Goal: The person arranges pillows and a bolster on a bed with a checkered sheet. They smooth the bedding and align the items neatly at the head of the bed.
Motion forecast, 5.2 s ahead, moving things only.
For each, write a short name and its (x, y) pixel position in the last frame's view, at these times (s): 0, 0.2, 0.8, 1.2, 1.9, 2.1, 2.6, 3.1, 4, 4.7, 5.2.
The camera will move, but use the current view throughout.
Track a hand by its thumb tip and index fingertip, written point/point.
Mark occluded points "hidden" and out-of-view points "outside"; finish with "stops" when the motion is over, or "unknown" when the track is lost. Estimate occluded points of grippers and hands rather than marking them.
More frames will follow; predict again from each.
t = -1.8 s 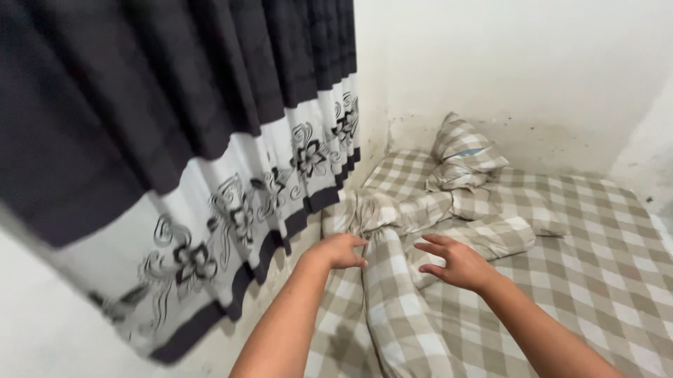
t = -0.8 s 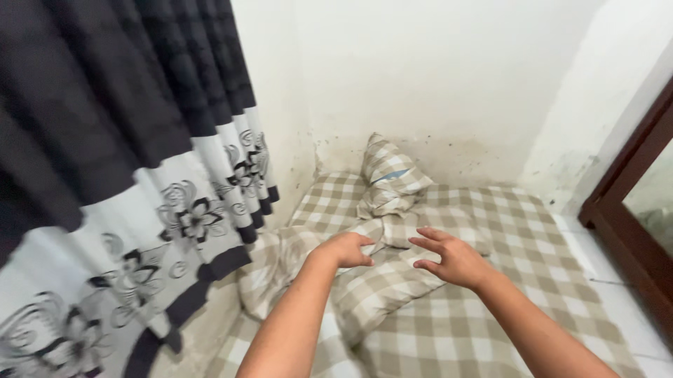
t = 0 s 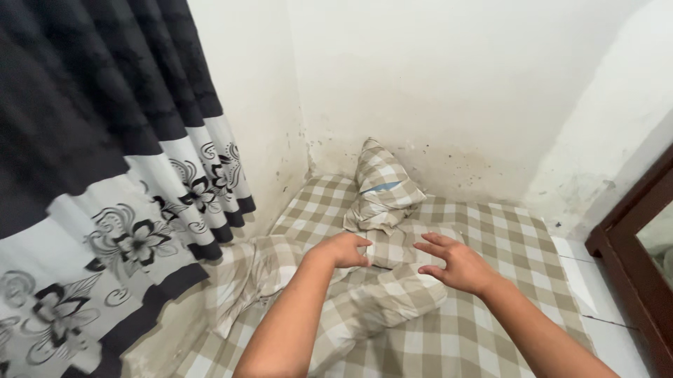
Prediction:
beige checkered pillow: (385, 183) (385, 183) (385, 183) (385, 183) (385, 183) (385, 183) (385, 183) (366, 164) (356, 171) (365, 205) (365, 208)
left hand: (369, 266)/(371, 242) (365, 226)/(367, 208) (348, 166)/(348, 157) (365, 166)/(364, 157) (380, 156)/(372, 149) (371, 165)/(365, 160) (370, 203)/(359, 188) (358, 208)/(348, 194) (312, 209)/(309, 212) (323, 181)/(312, 175) (364, 210)/(352, 199)
right hand: (422, 272)/(415, 244) (414, 223)/(409, 201) (401, 160)/(397, 145) (404, 157)/(399, 143) (400, 154)/(388, 147) (390, 164)/(380, 158) (376, 198)/(362, 186) (367, 184)/(364, 183) (368, 132)/(366, 133) (375, 170)/(376, 164) (366, 210)/(359, 201)

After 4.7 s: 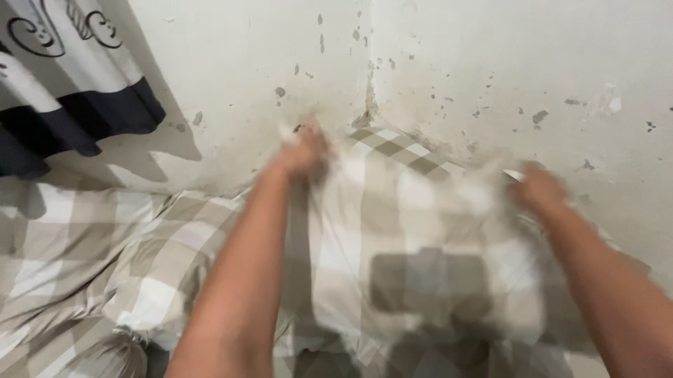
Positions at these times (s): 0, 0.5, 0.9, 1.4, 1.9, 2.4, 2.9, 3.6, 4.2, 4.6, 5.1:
beige checkered pillow: (426, 252) (412, 263) (430, 266) (406, 268) (431, 257) (427, 284) (440, 293) (415, 179) (381, 166) (375, 161) (380, 147)
left hand: (335, 153)/(324, 129) (394, 271)/(389, 228) (326, 234)/(298, 236) (348, 240)/(310, 218) (309, 207)/(288, 192) (383, 258)/(375, 226) (326, 254)/(321, 256) (331, 148)/(323, 152) (317, 153)/(309, 150) (336, 182)/(305, 196) (354, 174)/(325, 177)
right hand: (505, 186)/(519, 173) (406, 273)/(406, 241) (514, 231)/(540, 235) (446, 237)/(455, 217) (515, 235)/(531, 209) (450, 245)/(463, 222) (520, 269)/(538, 267) (486, 148)/(499, 138) (436, 115)/(447, 98) (417, 166)/(437, 170) (406, 158)/(425, 155)

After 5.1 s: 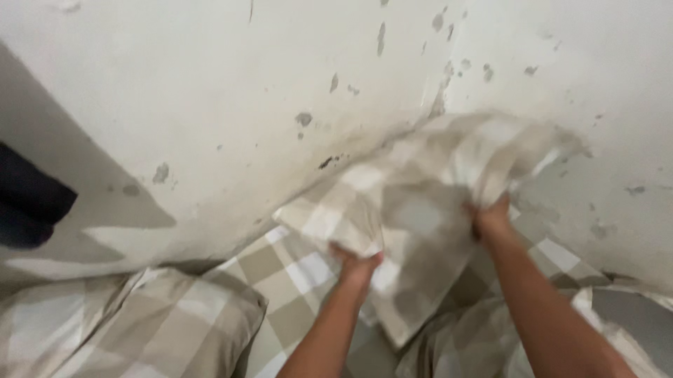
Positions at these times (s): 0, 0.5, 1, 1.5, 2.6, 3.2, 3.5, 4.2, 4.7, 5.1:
beige checkered pillow: (415, 205) (408, 224) (421, 203) (414, 207) (433, 205) (413, 208) (408, 220) (434, 203) (426, 211) (426, 211)
left hand: (376, 248)/(334, 242) (310, 226)/(299, 230) (406, 215)/(383, 192) (401, 215)/(377, 195) (391, 212)/(375, 185) (350, 237)/(328, 249) (345, 244)/(321, 238) (391, 223)/(379, 196) (372, 250)/(374, 219) (331, 307)/(332, 250)
right hand: (452, 218)/(478, 210) (442, 218)/(452, 206) (412, 189)/(415, 171) (494, 151)/(528, 145) (412, 171)/(422, 163) (404, 258)/(455, 269) (409, 274)/(455, 254) (382, 279)/(418, 242) (384, 263)/(414, 226) (395, 291)/(398, 246)

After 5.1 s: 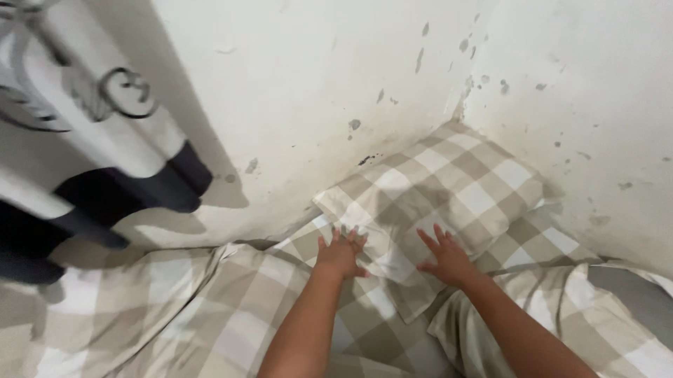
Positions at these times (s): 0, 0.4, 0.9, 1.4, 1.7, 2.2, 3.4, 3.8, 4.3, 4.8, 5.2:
beige checkered pillow: (173, 313) (173, 313) (173, 313) (173, 313) (173, 313) (173, 313) (173, 313) (173, 313) (173, 313) (173, 313) (216, 249)
beige checkered bolster: hidden outside outside outside outside (382, 371) outside outside outside outside outside
left hand: (366, 280)/(365, 235) (367, 289)/(365, 237) (245, 366)/(240, 298) outside/(187, 367) outside/(217, 351) (231, 344)/(247, 316) outside outside outside outside outside
right hand: (418, 269)/(420, 232) (414, 270)/(412, 224) (303, 339)/(290, 281) outside/(247, 360) outside/(265, 354) outside/(298, 350) outside outside outside outside outside

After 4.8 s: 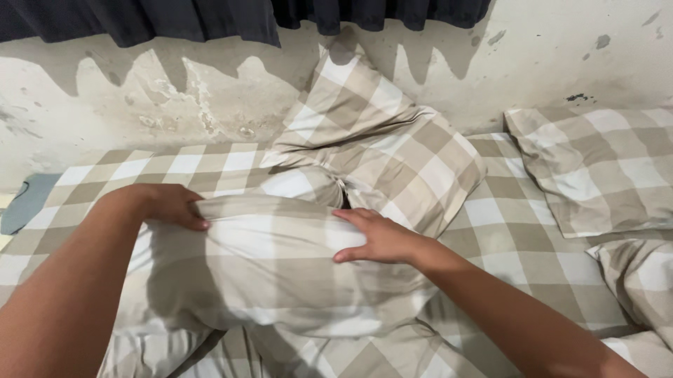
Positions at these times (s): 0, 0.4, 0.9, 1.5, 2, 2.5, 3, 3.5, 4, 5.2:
beige checkered pillow: (376, 142) (383, 148) (377, 139) (482, 188) (475, 194) (477, 203) (553, 121) (553, 179) (551, 176) (570, 182)
beige checkered bolster: (273, 268) (268, 281) (257, 270) (374, 188) stops
left hand: (208, 230)/(202, 221) (357, 207)/(367, 196) (387, 248)/(375, 245) (447, 154)/(434, 138) (448, 164)/(437, 141) (414, 162)/(402, 164) (424, 112)/(391, 85) (441, 118)/(407, 72) (486, 189)/(524, 126) (489, 137)/(505, 104)
right hand: (339, 262)/(336, 212) (382, 237)/(400, 213) (414, 188)/(409, 188) (592, 217)/(602, 205) (524, 195)/(544, 175) (565, 175)/(556, 179) outside outside (605, 195)/(626, 122) (660, 176)/outside

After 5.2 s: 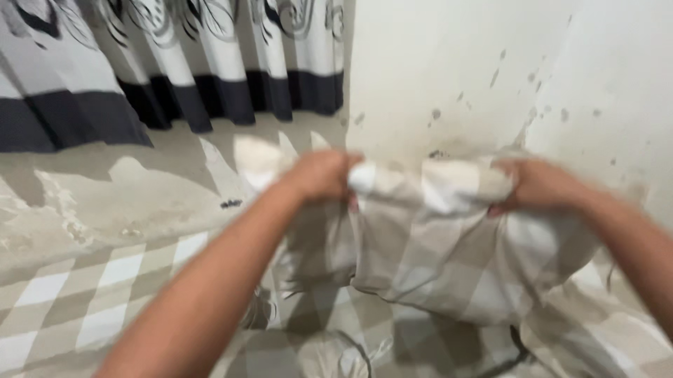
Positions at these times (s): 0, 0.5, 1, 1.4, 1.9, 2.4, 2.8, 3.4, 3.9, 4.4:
beige checkered pillow: (426, 231) (397, 238) (392, 255) (367, 209) (345, 213) (351, 199) (356, 212) (350, 203) (343, 217) (343, 217)
left hand: (353, 205)/(360, 174) (368, 202)/(358, 173) (308, 224)/(272, 232) (275, 204)/(268, 208) (272, 231)/(257, 234) (297, 201)/(271, 184) (255, 240)/(239, 254) (334, 200)/(326, 179) (292, 218)/(276, 206) (349, 242)/(328, 224)
right hand: (484, 215)/(483, 178) (439, 188)/(454, 162) (462, 267)/(476, 285) (438, 195)/(447, 186) (430, 223)/(436, 232) (402, 199)/(421, 181) (372, 226)/(380, 206) (332, 209)/(335, 190) (392, 211)/(401, 198) (479, 276)/(482, 249)

